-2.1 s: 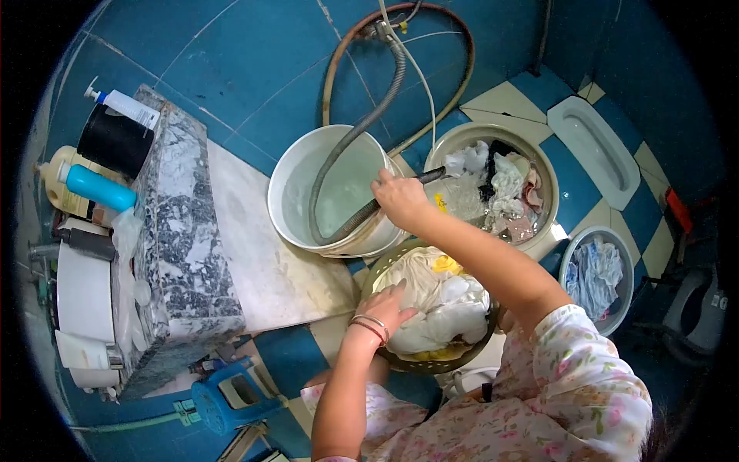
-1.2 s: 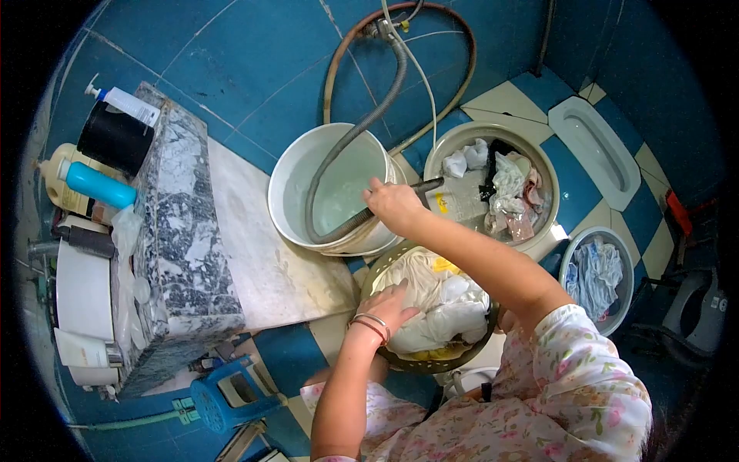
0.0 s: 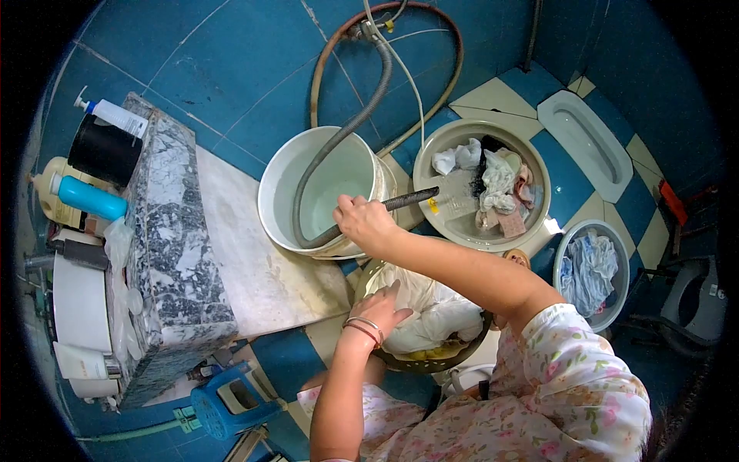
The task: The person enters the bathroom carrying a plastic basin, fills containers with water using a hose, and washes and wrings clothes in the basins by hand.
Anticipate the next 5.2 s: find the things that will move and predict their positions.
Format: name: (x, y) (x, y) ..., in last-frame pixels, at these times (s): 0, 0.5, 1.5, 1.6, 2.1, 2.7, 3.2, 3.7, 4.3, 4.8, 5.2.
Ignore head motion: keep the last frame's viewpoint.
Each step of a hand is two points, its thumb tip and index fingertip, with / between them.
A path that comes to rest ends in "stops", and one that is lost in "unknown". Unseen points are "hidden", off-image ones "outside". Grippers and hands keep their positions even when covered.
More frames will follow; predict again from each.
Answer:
grey corrugated hose: (313, 166) (318, 173) (318, 173) (318, 173) (292, 180) (296, 172) (251, 125) (274, 143) (261, 152) (255, 162) (244, 197)
left hand: (409, 311)/(394, 282) (438, 330)/(432, 302) (411, 270)/(399, 261) (397, 261)/(384, 255) (377, 251)/(360, 237) (320, 221)/(312, 221) (235, 165)/(225, 147) (259, 188)/(250, 184) (341, 259)/(338, 249) (379, 280)/(371, 274) (380, 279)/(370, 274)
right hand: (355, 226)/(349, 218) (492, 210)/(494, 205) (485, 252)/(482, 242) (462, 250)/(457, 238) (376, 233)/(375, 222) (385, 211)/(382, 201) (364, 201)/(367, 193) (364, 206)/(364, 201) (367, 216)/(360, 204) (367, 233)/(362, 223) (350, 220)/(346, 217)

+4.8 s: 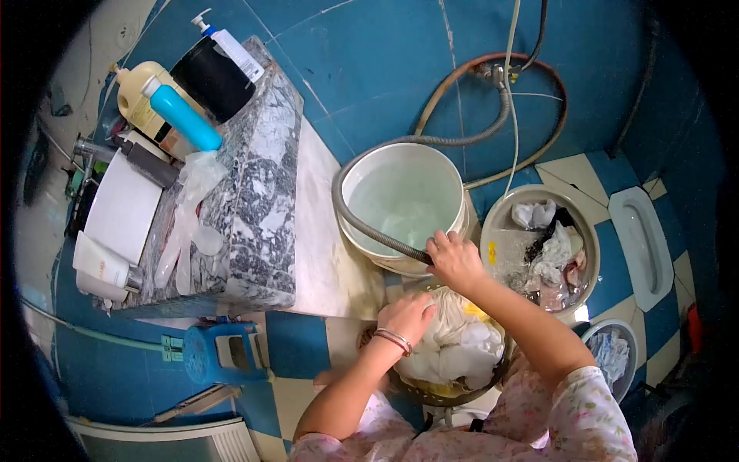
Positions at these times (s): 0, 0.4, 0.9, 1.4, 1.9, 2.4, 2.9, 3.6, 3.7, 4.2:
grey corrugated hose: (361, 156) (338, 183) (335, 186) (335, 187) (332, 193) (333, 196) (334, 216) (322, 202) (317, 204) (310, 206)
left hand: (434, 307)/(427, 299) (435, 307)/(426, 299) (433, 309)/(424, 302) (432, 308)/(423, 302) (428, 310)/(417, 304) (408, 301)/(394, 302) (375, 318)/(370, 321) (373, 331)/(366, 334) (373, 332)/(367, 334) (382, 330)/(376, 331)
right hand: (438, 261)/(437, 252) (427, 244)/(425, 240) (423, 252)/(426, 239) (417, 264)/(423, 252) (399, 258)/(411, 248) (396, 268)/(406, 255) (408, 266)/(411, 263) (363, 286)/(366, 267) (371, 275)/(376, 256) (412, 269)/(413, 250)

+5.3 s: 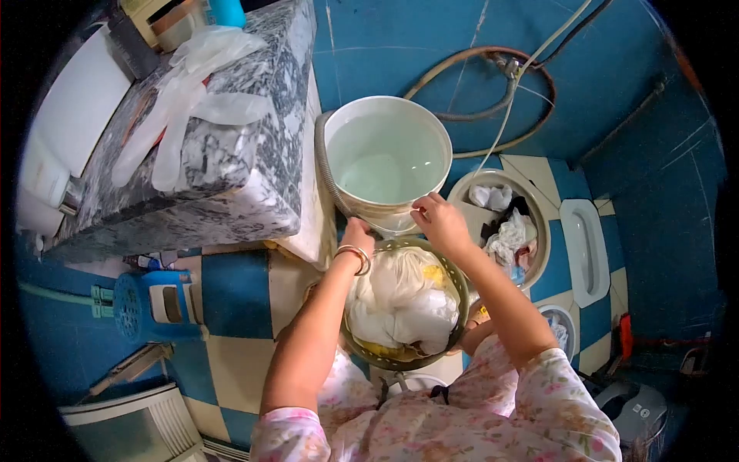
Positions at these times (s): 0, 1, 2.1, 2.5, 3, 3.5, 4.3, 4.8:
grey corrugated hose: (320, 139) (337, 126) (351, 112) (333, 126) (331, 130) (337, 134) (339, 126) (337, 127)
left hand: (368, 234)/(361, 230) (375, 196)/(363, 188) (362, 135)/(349, 135) (354, 164)/(331, 153) (342, 175)/(321, 160) (347, 171)/(330, 155) (357, 170)/(343, 151) (349, 176)/(332, 156)
right hand: (417, 212)/(419, 208) (437, 222)/(431, 206) (409, 211)/(419, 202) (396, 220)/(405, 207) (405, 213)/(409, 204) (407, 213)/(410, 206) (428, 183)/(429, 190) (426, 184)/(430, 194)

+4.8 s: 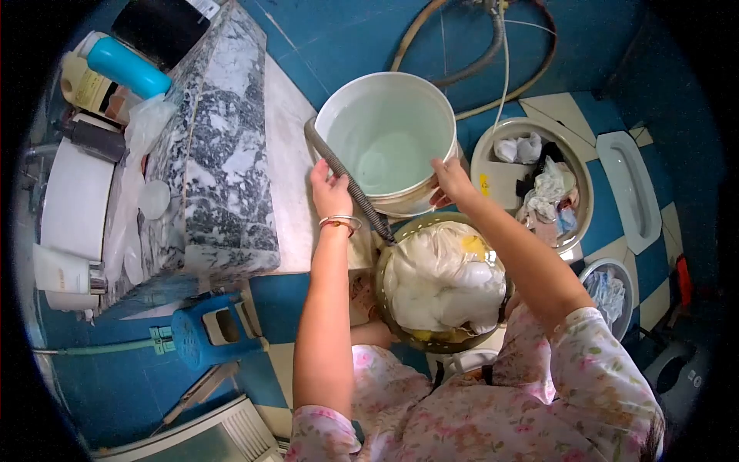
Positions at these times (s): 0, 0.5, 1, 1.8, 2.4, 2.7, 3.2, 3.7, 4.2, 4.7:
grey corrugated hose: (312, 132) (313, 130) (315, 125) (315, 128) (331, 114) (340, 103) (334, 103) (331, 104) (329, 105) (324, 105)
left hand: (344, 174)/(323, 159) (357, 166)/(331, 147) (363, 158)/(340, 138) (369, 160)/(333, 143) (408, 189)/(359, 145) (449, 215)/(406, 171) (442, 222)/(397, 181) (430, 227)/(388, 185) (425, 221)/(385, 185) (422, 212)/(385, 183)
right hand: (430, 160)/(441, 168) (436, 164)/(449, 160) (425, 188)/(434, 176) (424, 184)/(430, 180) (480, 172)/(486, 167) (506, 169)/(511, 166) (500, 172)/(503, 169) (500, 174)/(503, 172) (499, 177)/(502, 175) (429, 72)/(440, 63)

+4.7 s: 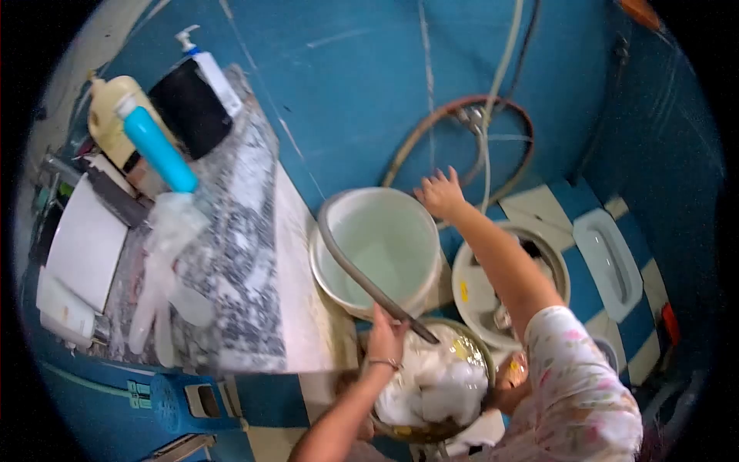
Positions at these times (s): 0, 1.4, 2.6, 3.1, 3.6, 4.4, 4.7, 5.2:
grey corrugated hose: (323, 218) (336, 247) (347, 249) (347, 249) (347, 249) (338, 246) (360, 237) (359, 230)
cream garment: (416, 359) (416, 359) (427, 351) (430, 342) (427, 342) (458, 326) stops
white garment: (448, 396) (448, 396) (448, 396) (448, 396) (441, 387) (442, 379) stops
left hand: (406, 322)/(374, 297) (393, 326)/(377, 305) (420, 374)/(415, 353) (414, 371)/(405, 354) (401, 363)/(389, 350) (384, 356)/(376, 342) (377, 340)/(369, 327) (385, 327)/(380, 316)
right hand: (418, 194)/(428, 184) (419, 296)/(418, 277) (450, 371)/(458, 351) (447, 365)/(458, 351) (444, 403)/(455, 365) (388, 354)/(387, 340) (388, 334)/(391, 323) (409, 330)/(414, 319)

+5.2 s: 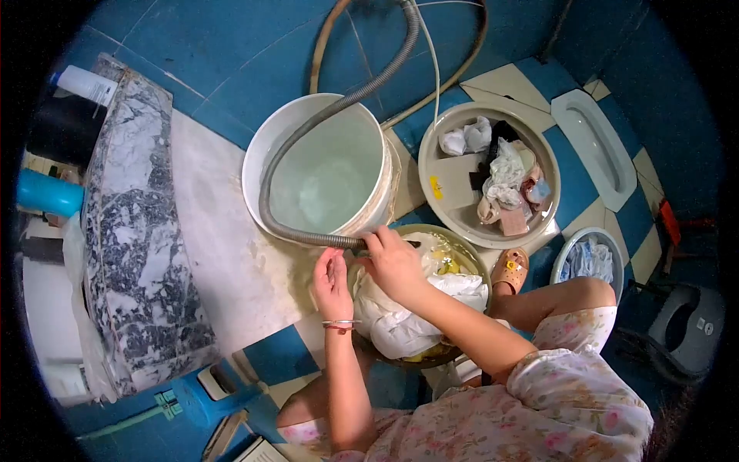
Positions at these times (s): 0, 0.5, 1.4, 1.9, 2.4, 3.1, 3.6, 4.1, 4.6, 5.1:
cream garment: (423, 254) (423, 254) (423, 254) (423, 254) (423, 254) (405, 250) (408, 270) outside outside (441, 374)
white garment: (416, 319) (416, 319) (441, 303) (435, 304) (441, 303) (436, 310) (432, 332) (452, 325) stops
left hand: (339, 258)/(332, 246) (322, 262)/(307, 249) (332, 272)/(323, 262) (334, 274)/(327, 264) (348, 285)/(341, 278) (398, 309)/(387, 302) (384, 309)/(385, 306) (362, 389)/(363, 367) (352, 392)/(356, 376) (420, 353)/(397, 337)
right hand: (368, 256)/(369, 241) (335, 264)/(333, 250) (391, 337)/(385, 328) (398, 328)/(391, 320) (411, 317)/(410, 298) (423, 292)/(428, 287) (435, 306)/(432, 297) (435, 346)/(429, 300) (456, 312)/(454, 297) (451, 342)/(441, 334)

